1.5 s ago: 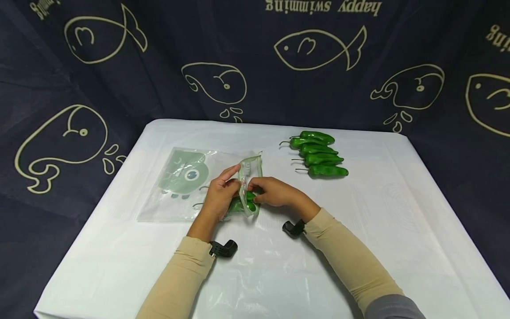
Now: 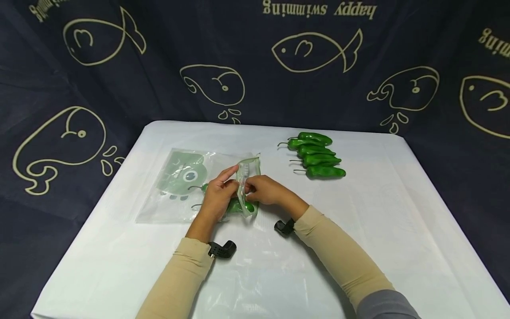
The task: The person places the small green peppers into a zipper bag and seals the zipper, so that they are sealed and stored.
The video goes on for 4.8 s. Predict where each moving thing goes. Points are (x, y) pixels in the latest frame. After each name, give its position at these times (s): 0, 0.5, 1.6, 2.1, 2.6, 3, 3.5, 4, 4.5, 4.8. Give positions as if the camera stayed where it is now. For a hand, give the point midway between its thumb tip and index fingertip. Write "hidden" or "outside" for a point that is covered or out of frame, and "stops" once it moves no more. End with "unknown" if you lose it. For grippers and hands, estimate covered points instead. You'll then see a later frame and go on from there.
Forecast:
small green pepper: (325, 172) (325, 172) (323, 172) (325, 171) (325, 171) (324, 171) (321, 171) (311, 174) (298, 174) (287, 178)
right hand: (247, 197) (251, 193) (319, 179) (329, 171) (333, 169) (330, 170) (327, 171) (316, 175) (303, 177) (292, 181)

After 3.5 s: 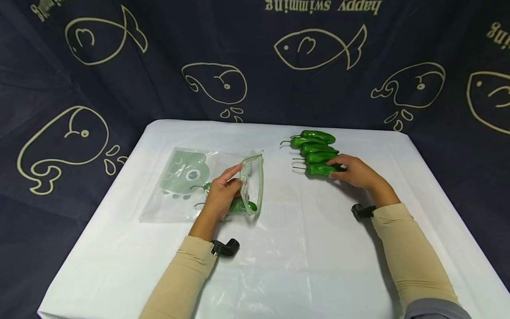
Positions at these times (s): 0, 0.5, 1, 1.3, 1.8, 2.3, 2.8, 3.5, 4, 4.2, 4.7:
small green pepper: (324, 169) (314, 172) (301, 173) (290, 177) (277, 181) (266, 182) (258, 183) (253, 184) (249, 183) (247, 183) (244, 183)
right hand: (331, 170) (319, 173) (306, 176) (295, 180) (280, 183) (269, 184) (260, 185) (259, 183) (257, 184) stops

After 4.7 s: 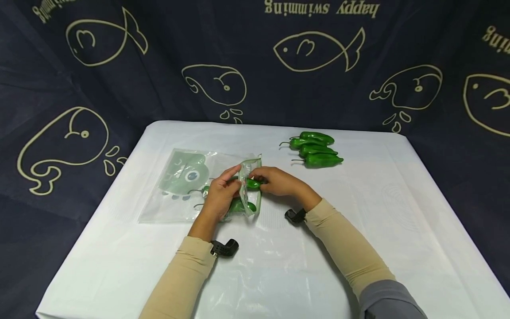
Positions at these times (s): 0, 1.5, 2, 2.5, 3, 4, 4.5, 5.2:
small green pepper: (243, 183) (235, 182) (228, 181) (222, 180) stops
right hand: (254, 183) (252, 185) (251, 186) (249, 186) (255, 177) (323, 161) (331, 161) (328, 162)

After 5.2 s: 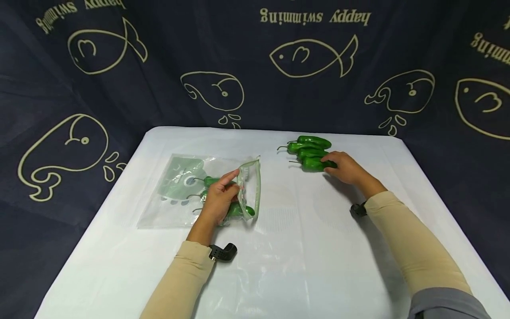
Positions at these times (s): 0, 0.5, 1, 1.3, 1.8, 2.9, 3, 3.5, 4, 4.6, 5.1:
small green pepper: (320, 164) (318, 164) (315, 166) (313, 167) (309, 169) (286, 175) (282, 177) (265, 176) (255, 176) (250, 178) (247, 180)
right hand: (325, 165) (322, 166) (319, 167) (317, 168) (315, 170) (290, 178) (287, 179) (268, 179) (259, 179) (255, 180) (254, 181)

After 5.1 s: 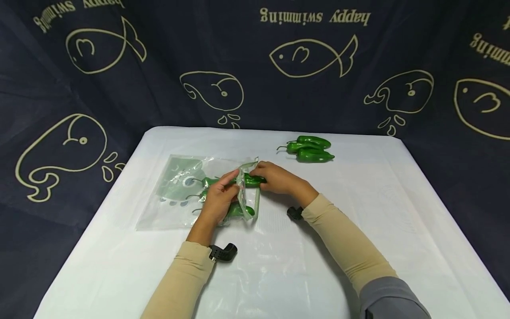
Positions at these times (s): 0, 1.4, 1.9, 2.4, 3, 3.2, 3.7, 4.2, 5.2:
small green pepper: (247, 180) (236, 177) (233, 176) (230, 176) (225, 176) (224, 176) stops
right hand: (254, 181) (252, 182) (252, 183) (251, 179) (248, 179) (247, 179) (250, 178) (279, 165) (315, 156)

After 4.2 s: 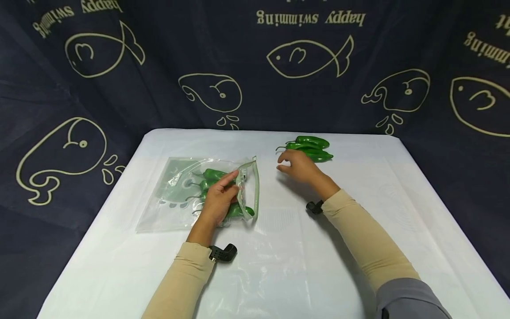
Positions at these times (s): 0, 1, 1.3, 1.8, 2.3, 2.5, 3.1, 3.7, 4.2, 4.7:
small green pepper: (316, 155) (313, 156) (309, 157) (308, 158) (307, 159) (306, 159) (303, 162) (287, 178) (276, 193) (267, 198)
right hand: (278, 165) (313, 156) (311, 157) (310, 158) (309, 159) (309, 160) (305, 164) (291, 180) (279, 195) (271, 200)

